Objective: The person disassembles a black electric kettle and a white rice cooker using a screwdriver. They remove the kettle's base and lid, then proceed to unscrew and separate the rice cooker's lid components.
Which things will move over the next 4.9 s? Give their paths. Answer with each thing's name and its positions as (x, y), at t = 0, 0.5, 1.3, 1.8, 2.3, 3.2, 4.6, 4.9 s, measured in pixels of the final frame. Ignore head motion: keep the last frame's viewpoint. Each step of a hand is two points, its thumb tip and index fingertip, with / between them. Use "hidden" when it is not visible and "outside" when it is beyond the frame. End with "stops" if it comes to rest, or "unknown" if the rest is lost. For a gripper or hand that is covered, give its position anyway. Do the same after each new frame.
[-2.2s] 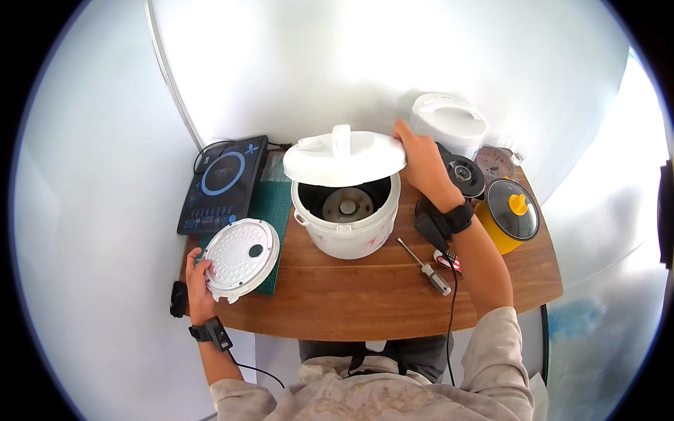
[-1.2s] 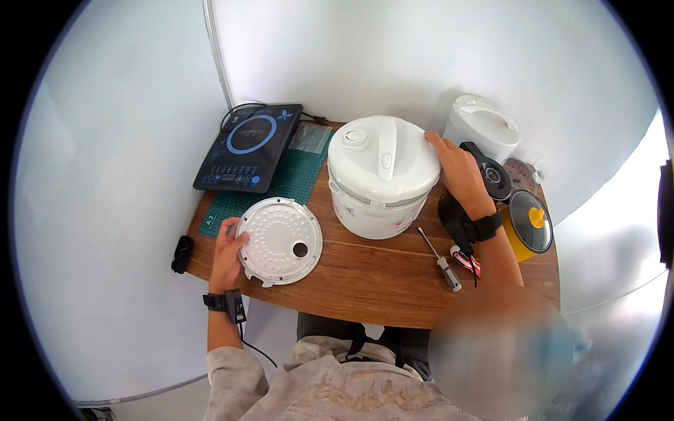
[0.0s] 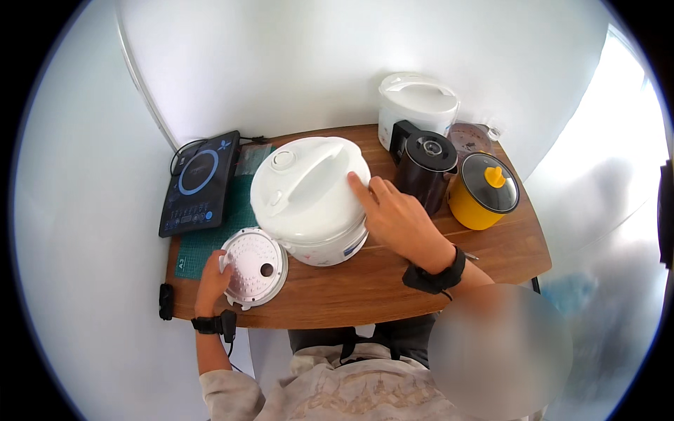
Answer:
white rice cooker body: (323, 244) (324, 262) (326, 253) (328, 253) (337, 253) (351, 250) stops
white rice cooker outer lid: (311, 188) (310, 202) (310, 199) (315, 198) (325, 201) (324, 195) stops
round dimpled inner lid plate: (254, 266) (283, 274) stops
American flag pattern screwdriver: (436, 241) (436, 241) (436, 241) (436, 241) (434, 240) (447, 268) (432, 262) (431, 262)
left hand: (228, 267)/(225, 254) (234, 217)/(251, 209) (262, 178)/(271, 165) (276, 165)/(281, 154) (305, 187)/(304, 166) (336, 250)/(342, 194) (342, 242)/(353, 198) (342, 242)/(354, 199)
right hand: (373, 209)/(356, 173) (350, 251)/(341, 214) (413, 253)/(410, 233) (440, 247)/(443, 230) (436, 249)/(438, 236) (442, 277)/(457, 249) (450, 267)/(462, 263) (450, 267)/(464, 262)

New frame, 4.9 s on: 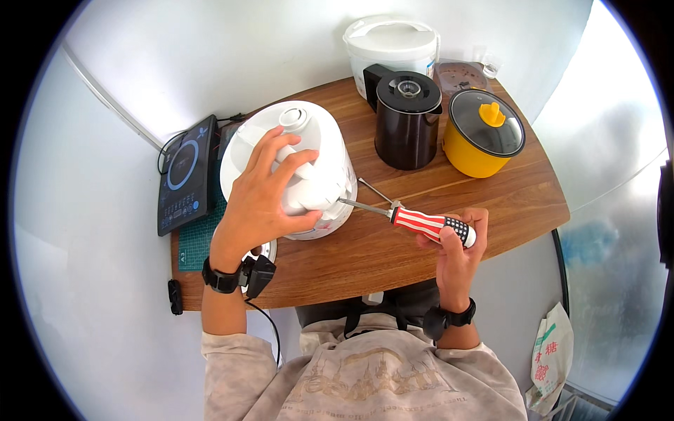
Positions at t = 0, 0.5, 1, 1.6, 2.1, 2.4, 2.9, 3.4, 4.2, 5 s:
American flag pattern screwdriver: (417, 222) (409, 235) (409, 230) (402, 233) (402, 228) (405, 220) stops
left hand: (310, 211)/(313, 160) (315, 210)/(315, 158) (315, 205)/(316, 158) (315, 201)/(311, 152) (314, 199)/(309, 151) stops
right hand: (443, 226)/(460, 219) (451, 246)/(439, 240) (424, 255)/(442, 229) (417, 254)/(440, 232) (422, 245)/(440, 225) (429, 241)/(445, 219) (420, 241)/(440, 220) (415, 246)/(439, 222) (417, 244)/(427, 220) (421, 238)/(439, 213)

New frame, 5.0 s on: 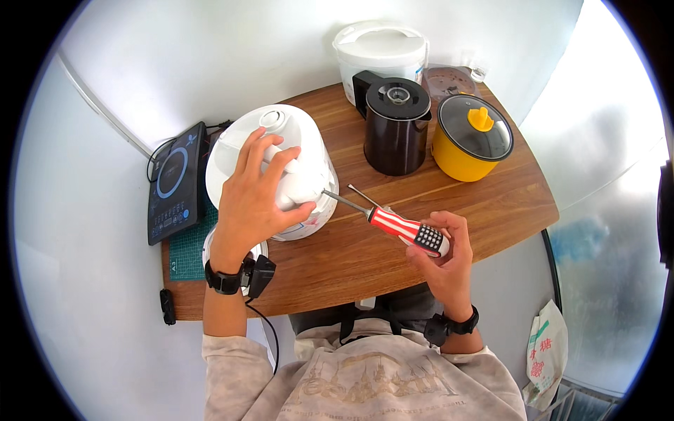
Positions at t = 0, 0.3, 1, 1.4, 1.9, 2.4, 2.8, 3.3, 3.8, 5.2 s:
white rice cooker body: (314, 216) (312, 215) (303, 214) (301, 215) (299, 216) (279, 210) stops
American flag pattern screwdriver: (395, 225) (393, 224) (382, 224) (383, 219) (382, 220) (380, 221) (379, 220) (378, 219) (384, 210) (385, 217)
right hand: (411, 242)/(429, 217) (415, 233)/(424, 212) (408, 231)/(412, 217) (408, 222)/(409, 201) (395, 242)/(402, 216) (399, 242)/(400, 218) (398, 241)/(401, 216) (404, 225)/(407, 219) (407, 232)/(416, 214) (398, 236)/(407, 214)

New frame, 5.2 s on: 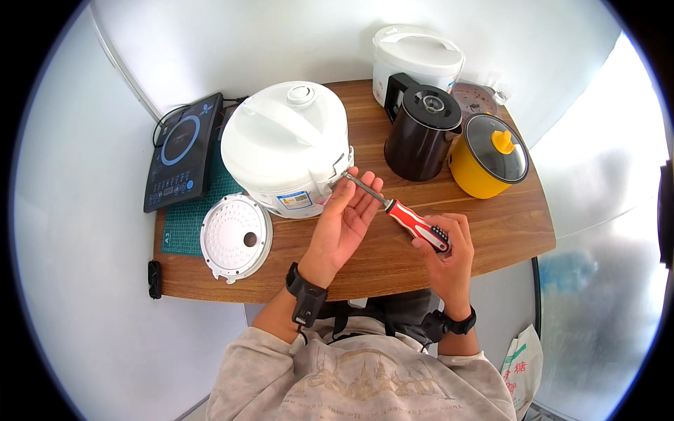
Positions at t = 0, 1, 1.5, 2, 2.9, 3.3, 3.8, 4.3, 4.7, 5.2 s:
American flag pattern screwdriver: (409, 220) (428, 243) (454, 222) (446, 219) (441, 219) (440, 218) (435, 225) stops
small silver screw: (344, 174) hidden hidden hidden hidden hidden (318, 243) stops
small white plastic hinge cover: (336, 177) (336, 177) (336, 177) (336, 177) (336, 177) (336, 177) (336, 177) (336, 174) (356, 182) (495, 233)
left hand: (348, 183)/(355, 169) (364, 209)/(372, 210) (346, 242)/(349, 235) (316, 242)/(317, 238) (260, 233)/(259, 231) (314, 247)/(311, 243) (316, 248)/(315, 239) (276, 222)/(279, 211) (287, 183)/(290, 168) (390, 337)/(383, 340)
right hand: (414, 240)/(426, 220) (436, 256)/(447, 240) (466, 231)/(470, 225) (458, 226)/(463, 221) (446, 236)/(460, 215) (447, 229)/(461, 209) (361, 196)/(377, 163) (327, 189)/(357, 147) (345, 198)/(380, 160) (485, 230)/(501, 218)

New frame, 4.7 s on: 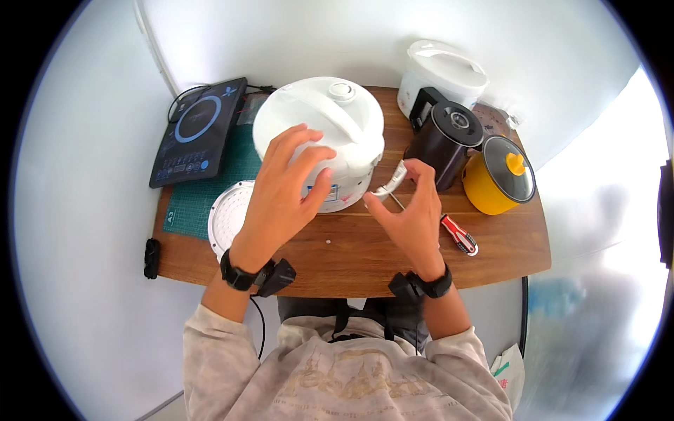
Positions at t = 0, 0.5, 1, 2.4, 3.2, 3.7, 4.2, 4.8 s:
white rice cooker body: (333, 189) (333, 189) (333, 189) (333, 189) (333, 189) (319, 190) stops
small white plastic hinge cover: (391, 182) (499, 248) (500, 239) (496, 244) stops
left hand: (323, 174)/(330, 159) (392, 339)/(383, 343) (391, 354)/(384, 354) (387, 346)/(381, 347) (273, 186)/(274, 177) (291, 181)/(257, 141) (294, 182)/(257, 141) (282, 176)/(261, 146)
right hand: (371, 197)/(409, 165) (489, 244)/(505, 234) (491, 241)/(507, 232) (435, 202)/(442, 181) (329, 119)/(329, 92) (324, 121)/(327, 96) (328, 118)/(318, 94) (335, 122)/(324, 95)

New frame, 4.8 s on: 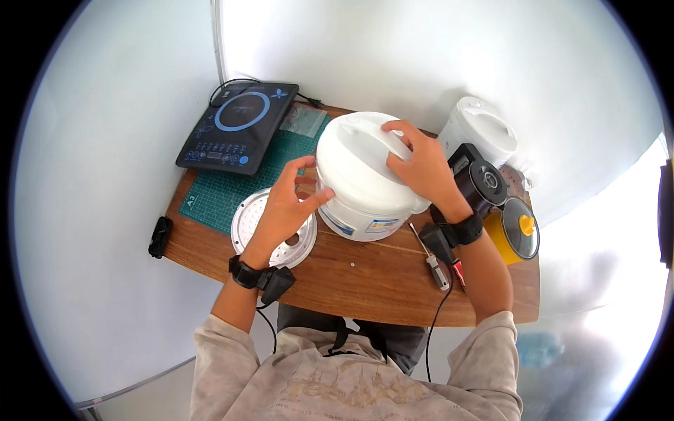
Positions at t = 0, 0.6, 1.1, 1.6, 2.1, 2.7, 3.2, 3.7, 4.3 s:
white rice cooker body: (364, 218) (369, 212) (374, 215) (375, 217) (380, 192) (387, 190) stops
white rice cooker outer lid: (372, 162) (385, 162) (392, 166) (392, 168) (445, 139) (496, 154) (500, 159) (503, 178) (504, 197)
left hand: (333, 194)/(316, 160) (327, 159)/(330, 140) (332, 167)/(333, 144) (336, 177)/(335, 149) (334, 174)/(337, 150) (372, 216)/(373, 196) (370, 222)/(367, 209) (359, 218)/(361, 207) (358, 214)/(358, 205)
right hand: (393, 158)/(388, 130) (382, 145)/(387, 135) (378, 133)/(385, 148) (361, 132)/(382, 153) (458, 89)/(456, 119) (509, 129)/(500, 116) (509, 142)/(512, 132) (511, 164)/(514, 154) (499, 181)/(502, 171)

